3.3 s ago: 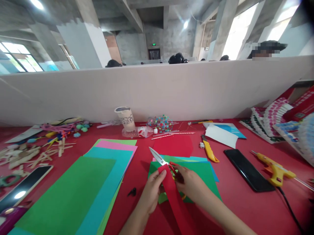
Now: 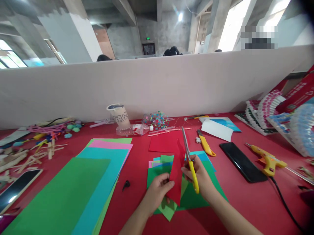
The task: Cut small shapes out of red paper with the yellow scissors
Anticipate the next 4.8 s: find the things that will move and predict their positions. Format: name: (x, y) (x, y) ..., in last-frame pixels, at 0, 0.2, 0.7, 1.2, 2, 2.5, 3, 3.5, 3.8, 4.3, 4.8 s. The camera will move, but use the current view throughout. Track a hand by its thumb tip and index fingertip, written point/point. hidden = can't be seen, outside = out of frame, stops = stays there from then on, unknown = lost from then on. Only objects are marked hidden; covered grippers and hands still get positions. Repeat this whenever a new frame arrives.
yellow-handled scissors: (190, 162) (191, 162) (186, 177) (182, 184) (181, 188) stops
red paper strip: (177, 173) (178, 174) (140, 148) (123, 162) (132, 157) stops
left hand: (176, 181)/(177, 183) (177, 184)/(174, 188) (160, 161)/(158, 160) (154, 163)/(157, 166) (158, 165)/(159, 171) stops
right hand: (181, 163)/(178, 159) (182, 162)/(180, 158) (179, 179)/(185, 182) (178, 194)/(184, 201) (175, 197)/(184, 206) (177, 194)/(184, 206) (176, 196)/(185, 208) stops

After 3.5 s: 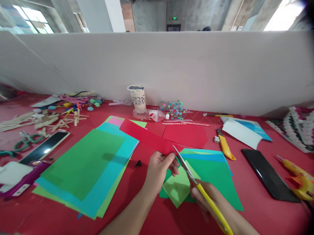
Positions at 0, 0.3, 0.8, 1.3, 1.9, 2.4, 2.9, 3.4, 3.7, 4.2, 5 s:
yellow-handled scissors: (195, 181) (195, 182) (195, 181) (195, 181) (198, 182) (203, 184) (204, 184) (202, 183) (201, 183) (197, 183) (196, 185)
red paper strip: (149, 138) (149, 138) (150, 138) (150, 139) (148, 146) (152, 149) (153, 151) (146, 170) (143, 171) (145, 184) (147, 188)
left hand: (176, 153)/(175, 159) (176, 153)/(175, 159) (175, 153)/(175, 159) (175, 153)/(175, 158) (173, 155)/(173, 165) (171, 155)/(171, 169) (169, 156)/(172, 170) (175, 157)/(180, 167) (175, 157)/(179, 171) (178, 158)/(181, 173) (179, 159)/(181, 180)
right hand: (192, 188)/(197, 200) (191, 187)/(196, 199) (190, 188)/(193, 198) (189, 188)/(195, 200) (194, 189)/(199, 201) (201, 192)/(201, 202) (206, 191)/(202, 203) (202, 189)/(202, 204) (201, 189)/(201, 205) (194, 187)/(193, 203) (190, 187)/(195, 206)

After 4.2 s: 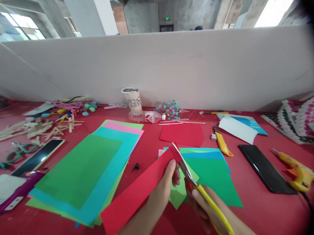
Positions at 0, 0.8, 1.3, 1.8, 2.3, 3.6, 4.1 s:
yellow-handled scissors: (194, 183) (194, 185) (195, 182) (193, 180) (203, 174) stops
red paper strip: (141, 188) (144, 192) (144, 153) (144, 137) (165, 112) (177, 114) (177, 114)
left hand: (174, 159)/(178, 174) (175, 160)/(178, 181) (168, 155)/(169, 164) (168, 152)/(167, 152) (177, 142)/(178, 146) stops
right hand: (191, 187)/(192, 203) (187, 188)/(193, 207) (189, 186)/(194, 198) (185, 188)/(195, 196) (200, 181)/(203, 193) stops

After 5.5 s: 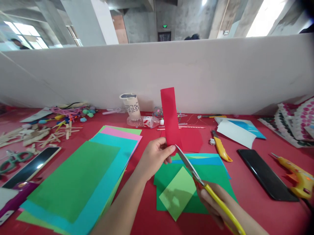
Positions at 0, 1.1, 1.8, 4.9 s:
red paper strip: (171, 119) (161, 127) (161, 128) (189, 144)
left hand: (176, 146)/(175, 151) (187, 148)/(186, 151) (186, 148)/(185, 151) (165, 165)/(180, 149)

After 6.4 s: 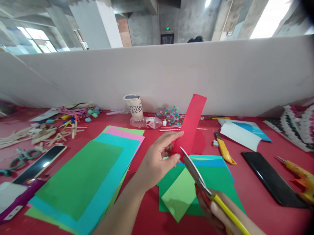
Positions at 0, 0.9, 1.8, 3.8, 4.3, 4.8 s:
right hand: (207, 201)/(203, 211) (206, 197)/(202, 208) (206, 196)/(206, 211) (203, 195)/(203, 211) (203, 195)/(204, 211) (205, 198)/(201, 210)

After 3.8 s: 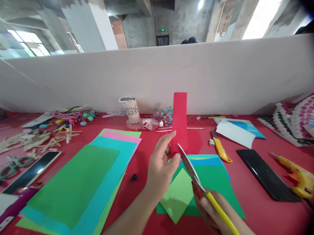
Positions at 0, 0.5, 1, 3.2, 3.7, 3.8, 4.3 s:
red paper strip: (180, 124) (180, 124) (189, 127) (207, 184) (197, 172) (188, 161) (185, 169)
left hand: (178, 154)/(174, 133) (178, 154)/(175, 133) (171, 158)/(178, 137) (179, 149)/(176, 155) (168, 143)/(165, 151) (164, 141)/(161, 147) (173, 148)/(169, 155)

